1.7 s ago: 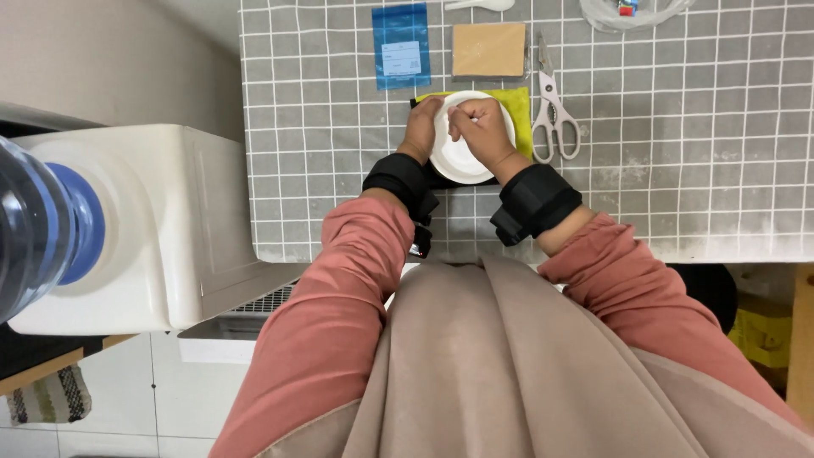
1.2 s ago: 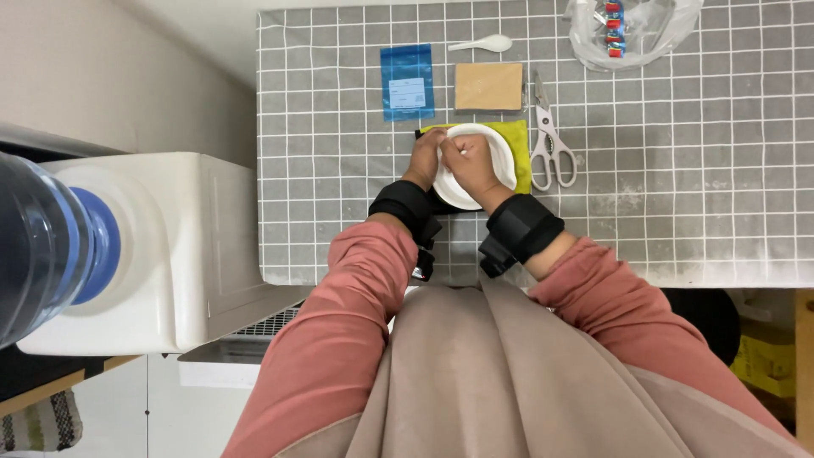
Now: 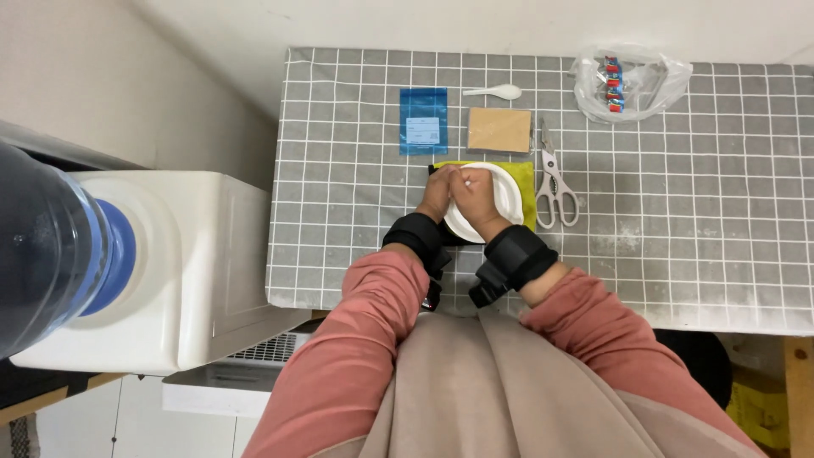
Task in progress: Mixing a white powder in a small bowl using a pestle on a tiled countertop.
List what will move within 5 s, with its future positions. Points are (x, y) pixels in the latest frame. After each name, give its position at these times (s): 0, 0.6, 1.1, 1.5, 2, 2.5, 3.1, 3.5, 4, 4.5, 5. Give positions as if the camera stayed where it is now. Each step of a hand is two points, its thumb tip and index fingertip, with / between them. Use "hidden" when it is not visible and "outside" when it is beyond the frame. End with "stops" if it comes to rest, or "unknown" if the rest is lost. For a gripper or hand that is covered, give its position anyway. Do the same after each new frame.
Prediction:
white ceramic pestle: (469, 188) (473, 190) (483, 179) (505, 186) (501, 188) (472, 194) (472, 185) (499, 171) (505, 183) (476, 189) (481, 174)
right hand: (454, 170)/(454, 190) (457, 171)/(458, 194) (468, 156)/(467, 178) (491, 167)/(492, 192) (486, 170)/(494, 200) (467, 159)/(475, 189) (454, 173)/(461, 194) (483, 149)/(485, 170) (489, 170)/(492, 192) (458, 177)/(464, 199) (465, 152)/(466, 174)

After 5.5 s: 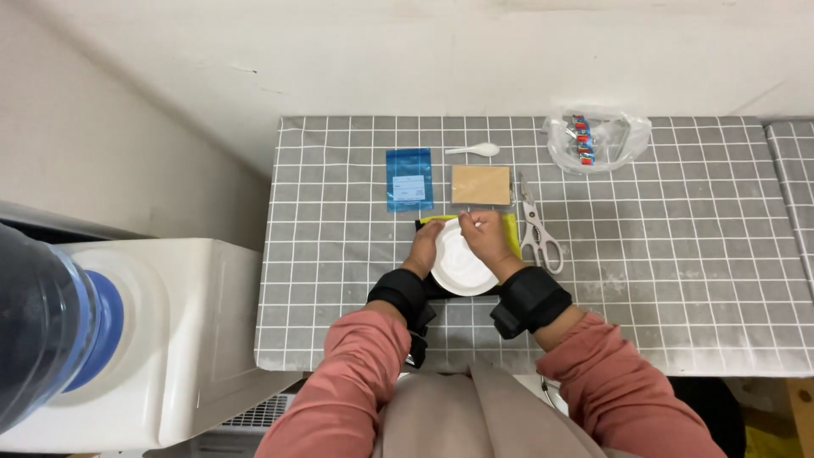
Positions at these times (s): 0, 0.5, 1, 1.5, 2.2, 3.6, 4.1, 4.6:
white ceramic pestle: (476, 233) (468, 232) (466, 238) (465, 237) (459, 231) (470, 248) (475, 242) (471, 226)
right hand: (459, 213)/(461, 232) (451, 215)/(455, 233) (447, 221)/(456, 238) (447, 218)/(454, 236) (440, 217)/(446, 239) (450, 241)/(457, 258) (489, 215)/(490, 242) (478, 194)/(481, 224)

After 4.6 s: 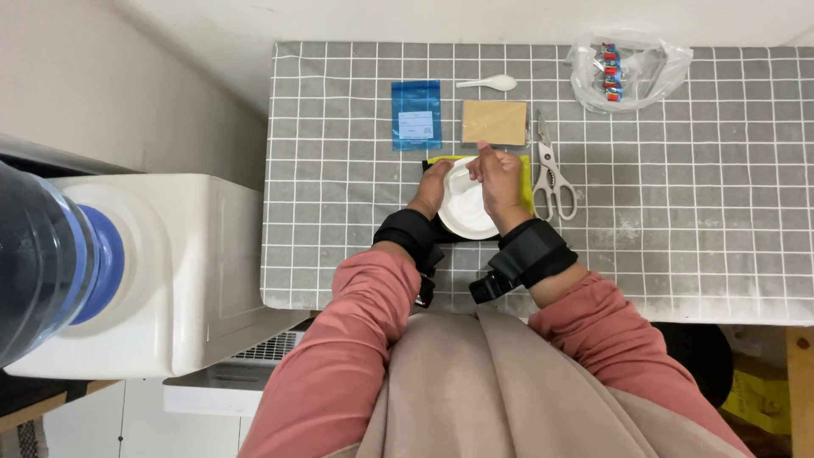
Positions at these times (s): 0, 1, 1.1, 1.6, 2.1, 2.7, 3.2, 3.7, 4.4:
white ceramic pestle: (473, 177) (470, 200) (479, 207) (499, 165) (475, 177) (470, 179) (475, 194) (485, 178) (490, 176)
right hand: (483, 141)/(484, 174) (475, 159)/(479, 189) (475, 170)/(482, 202) (485, 137)/(483, 163) (466, 141)/(465, 171) (451, 161)/(453, 184) (457, 182)/(463, 207) (468, 162)/(476, 186) (472, 157)/(478, 182)

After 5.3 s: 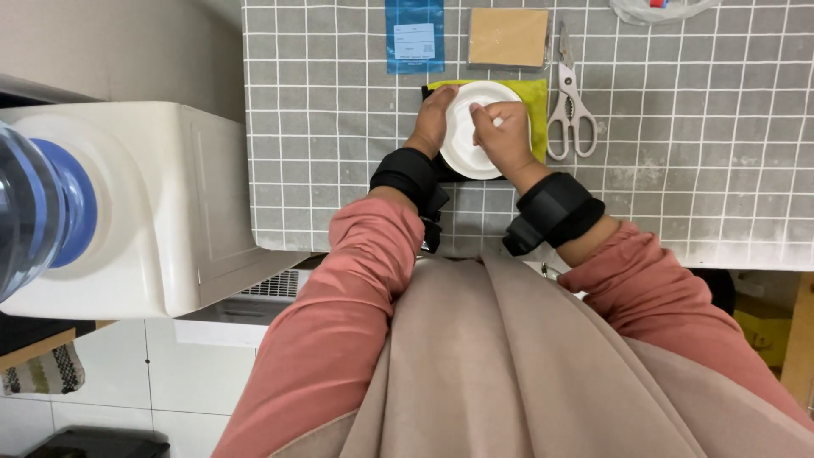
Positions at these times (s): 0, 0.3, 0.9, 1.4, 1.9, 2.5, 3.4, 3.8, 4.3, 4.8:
white ceramic pestle: (492, 126) (490, 107) (491, 143) (481, 101) (503, 97) (512, 106) (472, 125) (499, 100) (521, 109) (497, 129)
right hand: (472, 105)/(475, 137) (497, 57)/(494, 96) (494, 95)/(501, 129) (462, 67)/(461, 98) (486, 63)/(486, 93) (496, 81)/(497, 108) (451, 107)/(452, 130) (486, 68)/(487, 93) (505, 83)/(505, 114) (476, 112)/(480, 139)

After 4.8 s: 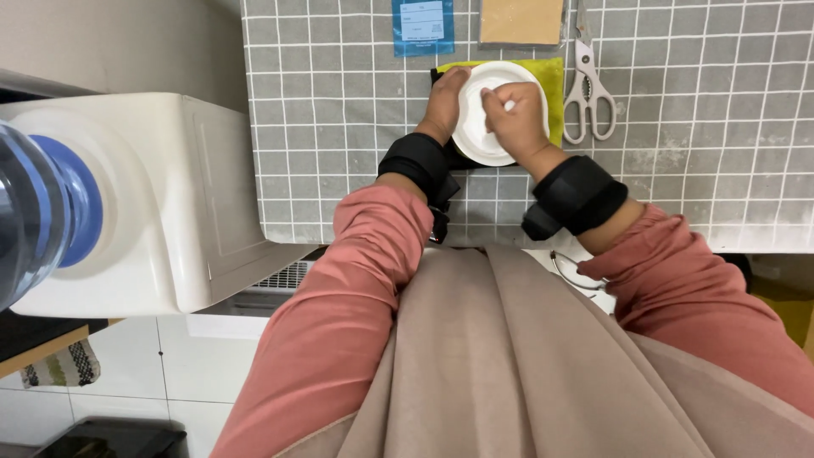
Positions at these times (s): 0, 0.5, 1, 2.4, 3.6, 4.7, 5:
white ceramic pestle: (505, 109) (492, 84) (525, 74) (513, 82) (510, 99) (495, 69) (492, 118)
right hand: (482, 92)/(487, 121) (474, 48)/(474, 81) (509, 37)/(504, 71) (497, 46)/(496, 76) (490, 75)/(499, 106) (477, 28)/(476, 60) (478, 75)/(487, 109)

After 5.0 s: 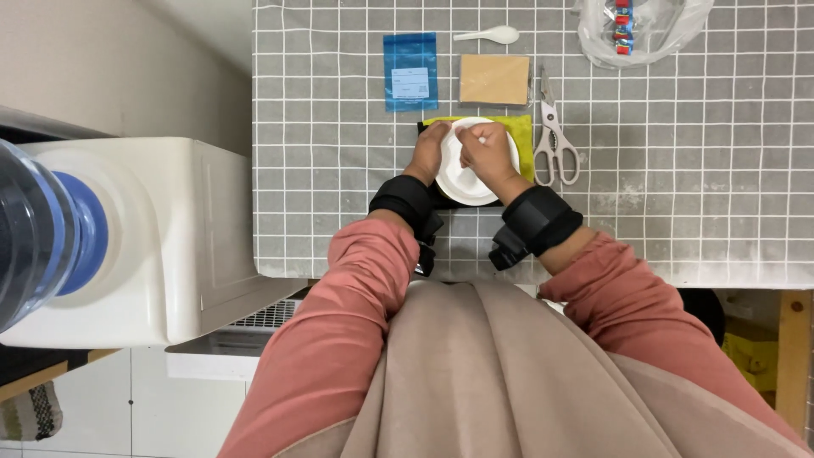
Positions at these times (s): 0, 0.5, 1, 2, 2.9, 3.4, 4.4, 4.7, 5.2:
white ceramic pestle: (472, 163) (460, 132) (484, 129) (472, 161) (494, 120) (473, 146) (499, 164) (501, 164) (515, 159)
left hand: (445, 124)/(458, 124) (441, 122)/(455, 123) (445, 126)/(456, 127) (445, 125)/(457, 125) (448, 123)/(460, 124) (446, 122)/(459, 123) (449, 124)/(462, 124) (450, 131)/(456, 129) (453, 158)/(454, 132)
right hand: (459, 127)/(467, 155) (441, 107)/(442, 131) (466, 105)/(468, 127) (454, 125)/(463, 147) (473, 97)/(478, 123) (451, 134)/(459, 155) (485, 167)/(491, 155) (502, 174)/(506, 161) (529, 172)/(532, 165)

